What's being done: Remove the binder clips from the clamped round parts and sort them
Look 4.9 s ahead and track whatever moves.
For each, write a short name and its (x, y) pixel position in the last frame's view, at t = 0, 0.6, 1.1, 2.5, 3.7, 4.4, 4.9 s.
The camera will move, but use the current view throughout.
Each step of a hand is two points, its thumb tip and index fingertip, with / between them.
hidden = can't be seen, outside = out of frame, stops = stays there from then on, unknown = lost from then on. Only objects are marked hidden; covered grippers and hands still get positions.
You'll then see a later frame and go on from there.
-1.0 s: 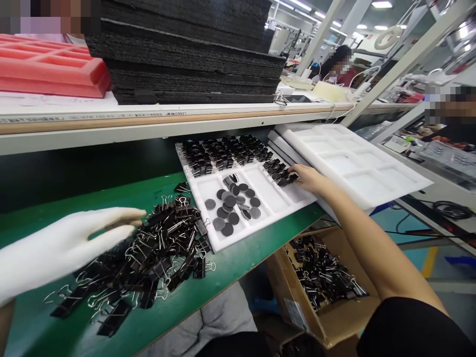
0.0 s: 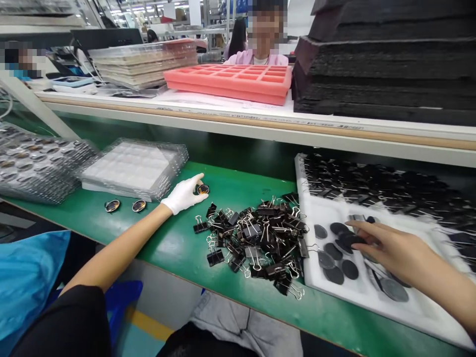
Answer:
round metal watch case: (202, 189) (272, 188) (277, 194) (292, 199) (246, 192) (239, 192) (238, 193)
black round disc: (358, 241) (278, 188) (281, 195) (291, 197) (246, 190) (239, 191) (238, 192)
black binder clip: hidden hidden hidden (279, 184) (231, 190) stops
left hand: (205, 194)/(203, 175) (280, 198)/(290, 154) (281, 205)/(296, 166) (277, 193)/(251, 194) (239, 166)/(231, 166) (229, 165)/(223, 168) (228, 163)/(228, 168)
right hand: (351, 239)/(343, 230) (286, 192)/(282, 188) (282, 193)/(281, 179) (285, 202)/(284, 191) (245, 200)/(244, 189) (235, 198)/(237, 189) (242, 193)/(243, 185)

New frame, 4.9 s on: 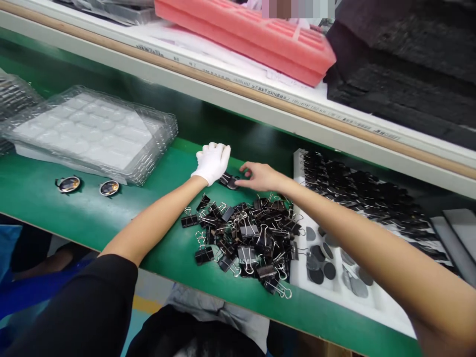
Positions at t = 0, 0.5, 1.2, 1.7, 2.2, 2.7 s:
round metal watch case: (233, 184) (232, 183) (228, 176) (234, 182) (239, 184) (240, 185)
black binder clip: hidden (266, 198) (246, 183) stops
left hand: (227, 148)/(224, 153) (234, 160)/(223, 175) (229, 167)/(227, 156) (229, 186)/(227, 175) (233, 188)/(231, 177) (235, 189)/(235, 177)
right hand: (237, 185)/(239, 175) (269, 195)/(267, 199) (249, 150)/(252, 158) (249, 158)/(245, 163) (254, 157)/(249, 160) (254, 158)/(251, 161)

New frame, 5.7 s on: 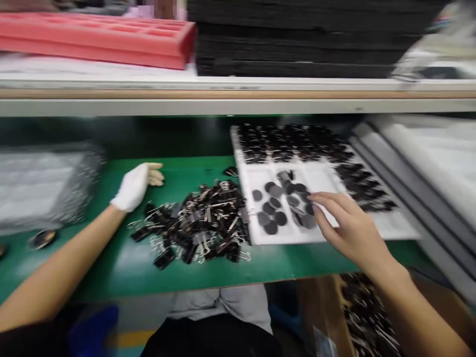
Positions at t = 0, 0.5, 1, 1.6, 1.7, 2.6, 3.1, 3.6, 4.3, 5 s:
round metal watch case: (43, 239) (33, 249) (118, 217) (176, 180) (178, 181) (176, 185) (173, 185) (176, 187) (186, 186) (186, 181)
black round disc: hidden hidden hidden (178, 175) (175, 179) (174, 184) (171, 183) (174, 185) (185, 183) (184, 179)
black binder clip: hidden hidden hidden hidden hidden (201, 188) (193, 179) (196, 182) (196, 182) (189, 179)
left hand: (148, 164)/(159, 168) (55, 239)/(23, 243) (129, 221)/(114, 204) (183, 189)/(178, 163) (183, 189)/(177, 162) (177, 190)/(184, 178) (175, 190)/(180, 176) (180, 191)/(177, 179) (190, 190)/(183, 181) (190, 184)/(183, 179)

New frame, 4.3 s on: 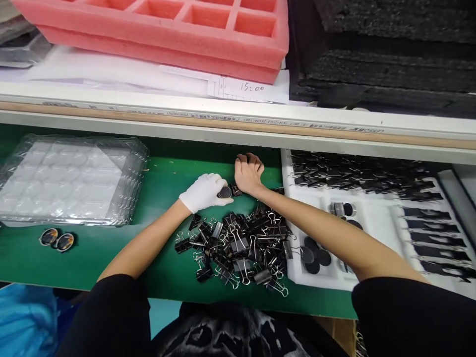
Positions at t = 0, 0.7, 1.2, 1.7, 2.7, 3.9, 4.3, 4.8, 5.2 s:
round metal watch case: (225, 193) (226, 189) (217, 188) (218, 189) (227, 193) (229, 184) (234, 191) (271, 212) outside
black round disc: (225, 191) (226, 188) (217, 189) (219, 188) (226, 192) (230, 182) (235, 190) (274, 211) outside
black binder clip: (235, 189) (230, 188) (220, 182) (212, 187) (220, 193) (223, 183) (228, 189) (256, 207) (455, 284)
black binder clip: hidden hidden (274, 187) (240, 184) (240, 191) (236, 181) (242, 189) (284, 213) outside
left hand: (230, 200)/(223, 187) (233, 195)/(224, 186) (218, 198)/(214, 178) (216, 198)/(206, 183) (227, 201)/(219, 188) (219, 169)/(218, 193) (224, 179)/(217, 195) (232, 192)/(232, 198) (209, 164)/(211, 174)
right hand: (238, 161)/(236, 157) (242, 152)/(237, 153) (272, 185)/(270, 186) (235, 179)/(236, 182) (231, 161)/(229, 158) (234, 189)/(232, 178) (239, 196)/(236, 188) (282, 220)/(276, 207) outside

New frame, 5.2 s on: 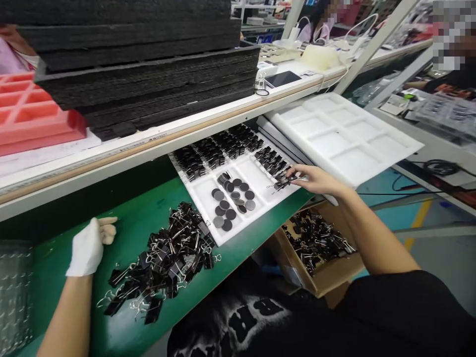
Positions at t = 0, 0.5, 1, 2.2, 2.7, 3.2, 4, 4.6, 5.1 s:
round metal watch case: outside outside outside outside (87, 310) (134, 233) (145, 227) stops
black round disc: hidden hidden hidden (234, 185) (239, 181) (188, 194) (142, 227) stops
left hand: (98, 217)/(115, 222) (106, 217)/(115, 221) (90, 224)/(105, 225) outside (93, 306)/(87, 300) (136, 241)/(130, 219) (152, 231)/(138, 210) (150, 231)/(146, 225) (147, 229)/(144, 224)
right hand: (290, 181)/(286, 178) (301, 180)/(289, 175) (238, 182)/(232, 173) (237, 189)/(231, 183) (238, 184)/(234, 172) (189, 200)/(181, 195) (151, 223)/(130, 228) (177, 210)/(166, 219) (168, 211)/(168, 216)

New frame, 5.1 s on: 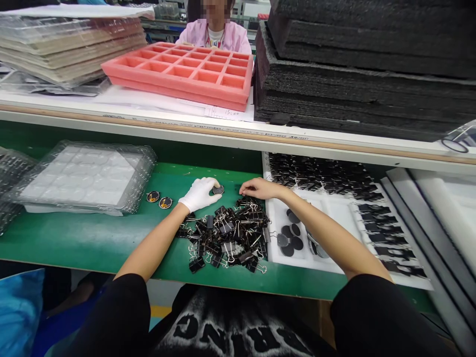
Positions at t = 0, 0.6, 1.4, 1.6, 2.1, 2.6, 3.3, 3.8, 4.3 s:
black binder clip: (245, 198) (245, 193) (242, 185) (231, 187) (229, 185) (228, 185) (226, 185) (226, 181) (220, 188)
left hand: (219, 195)/(218, 189) (218, 192)/(217, 181) (217, 191)/(217, 178) (217, 192)/(216, 178) (218, 192)/(218, 178) (217, 193)/(217, 177) (223, 191)/(224, 175) (225, 197)/(232, 184) (222, 195)/(225, 183)
right hand: (243, 193)/(239, 196) (242, 199)/(238, 198) (238, 176)/(237, 182) (226, 182)/(229, 185) (225, 163)/(228, 168) (225, 162)/(225, 165) (229, 162)/(227, 162) (251, 198)/(251, 200) (251, 195)/(247, 197)

